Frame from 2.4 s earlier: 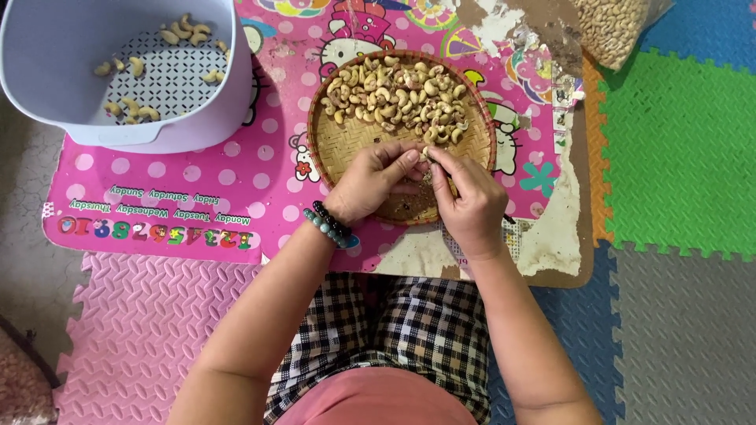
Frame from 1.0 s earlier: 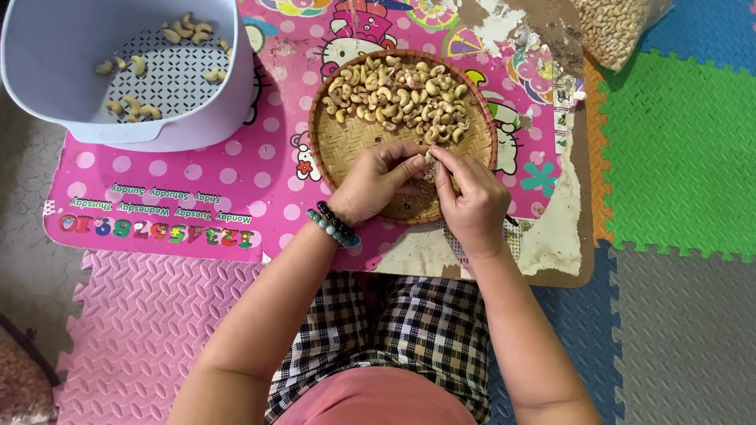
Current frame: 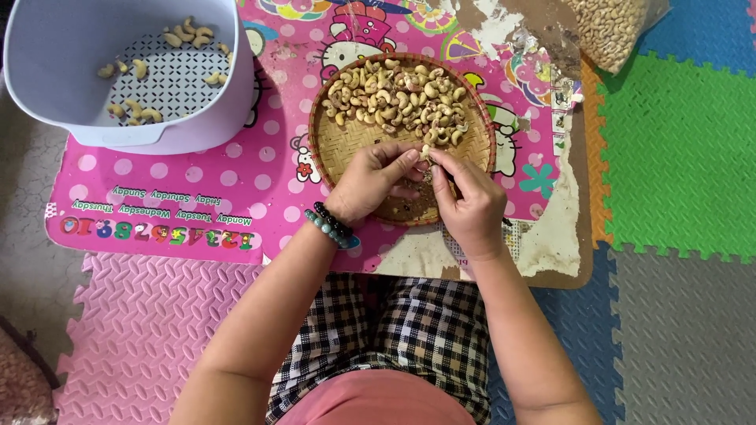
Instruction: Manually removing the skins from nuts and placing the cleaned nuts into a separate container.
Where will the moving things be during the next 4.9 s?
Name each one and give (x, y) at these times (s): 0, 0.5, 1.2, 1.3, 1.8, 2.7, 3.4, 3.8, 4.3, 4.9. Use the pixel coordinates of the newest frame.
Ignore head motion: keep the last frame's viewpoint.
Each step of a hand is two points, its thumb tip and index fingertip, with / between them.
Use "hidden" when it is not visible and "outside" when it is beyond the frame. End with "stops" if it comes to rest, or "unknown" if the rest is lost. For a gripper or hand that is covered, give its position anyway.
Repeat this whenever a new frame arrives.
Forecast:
left hand: (412, 153)/(422, 149) (410, 147)/(420, 158) (160, 39)/(142, 10) (232, 48)/(219, 23) (331, 112)/(337, 114) (408, 148)/(417, 141) (409, 149)/(416, 142) (413, 152)/(417, 145) stops

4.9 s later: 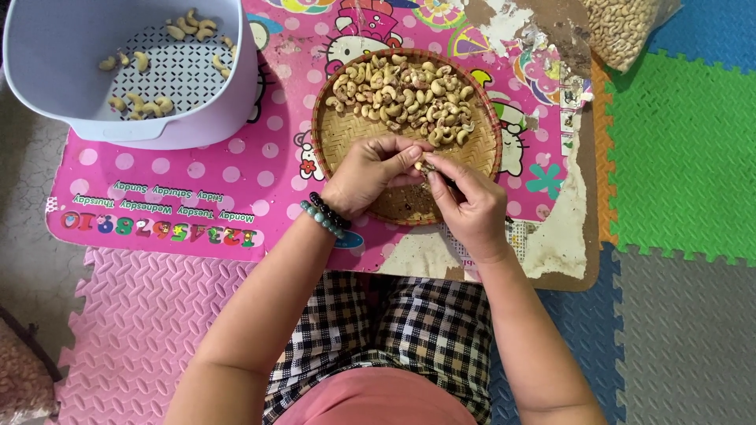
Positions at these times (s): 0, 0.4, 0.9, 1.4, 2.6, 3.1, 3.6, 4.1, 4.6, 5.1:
small dark peeling knife: (450, 185) (450, 188) (457, 183) (449, 189) (452, 184) (458, 181) (457, 182) (456, 181) (467, 177) (465, 177)
left hand: (415, 150)/(422, 147) (414, 150)/(420, 151) (415, 150)/(423, 144) (415, 152)/(420, 152) (412, 148)/(422, 143) (414, 148)/(423, 139) (416, 152)/(426, 154) (419, 157)/(425, 156) (242, 48)/(242, 27) (369, 117)/(381, 118)
right hand: (436, 174)/(430, 158) (438, 173)/(427, 159) (443, 169)/(435, 152) (435, 175)/(427, 163) (437, 170)/(429, 155) (446, 168)/(440, 150) (445, 168)/(438, 151) (444, 166)/(437, 149) (451, 160)/(454, 143) (455, 162)/(449, 145)

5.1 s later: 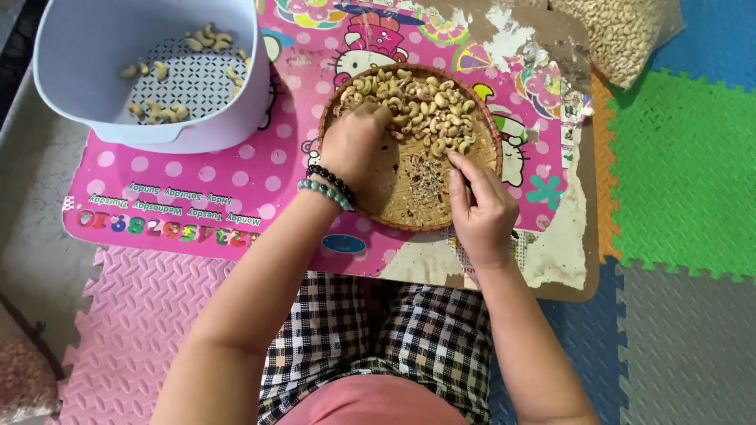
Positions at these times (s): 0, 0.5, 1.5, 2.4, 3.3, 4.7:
cashew nut: hidden (432, 145) (434, 165) (433, 158) stops
left hand: (375, 126)/(386, 127) (421, 141)/(430, 133) (424, 159)/(430, 154) (426, 161)/(431, 145) (430, 159)/(433, 145) (423, 152)/(429, 142)

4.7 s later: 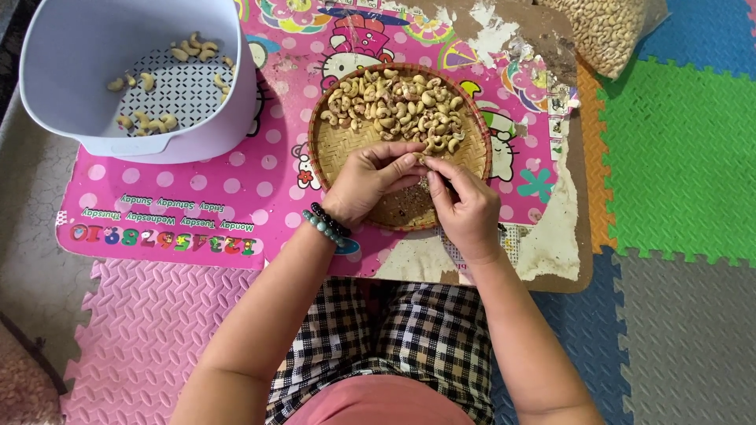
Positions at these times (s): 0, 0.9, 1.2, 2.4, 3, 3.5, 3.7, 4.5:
left hand: (412, 157)/(418, 147) (413, 159)/(418, 147) (416, 163)/(418, 148) (412, 156)/(417, 147) (420, 169)/(419, 139) (423, 172)/(416, 134) stops

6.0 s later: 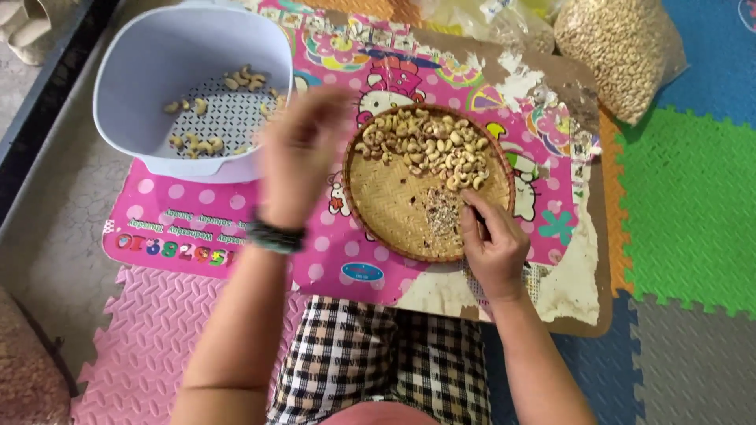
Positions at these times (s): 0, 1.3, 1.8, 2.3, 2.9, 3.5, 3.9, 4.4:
cashew nut: hidden hidden hidden (454, 199) (451, 199) (444, 184) stops
left hand: (342, 111)/(353, 92) (382, 164)/(388, 164) (441, 189)/(445, 182) (447, 205)/(450, 190) (448, 210)/(448, 190) (444, 193)/(442, 175) (445, 197)/(442, 176) (449, 202)/(447, 177)
right hand: (465, 209)/(465, 195) (459, 214)/(455, 202) (468, 216)/(464, 198) (465, 216)/(459, 198) (466, 214)/(459, 200) (470, 197)/(461, 179) (464, 205)/(456, 189) (463, 206)/(456, 191)

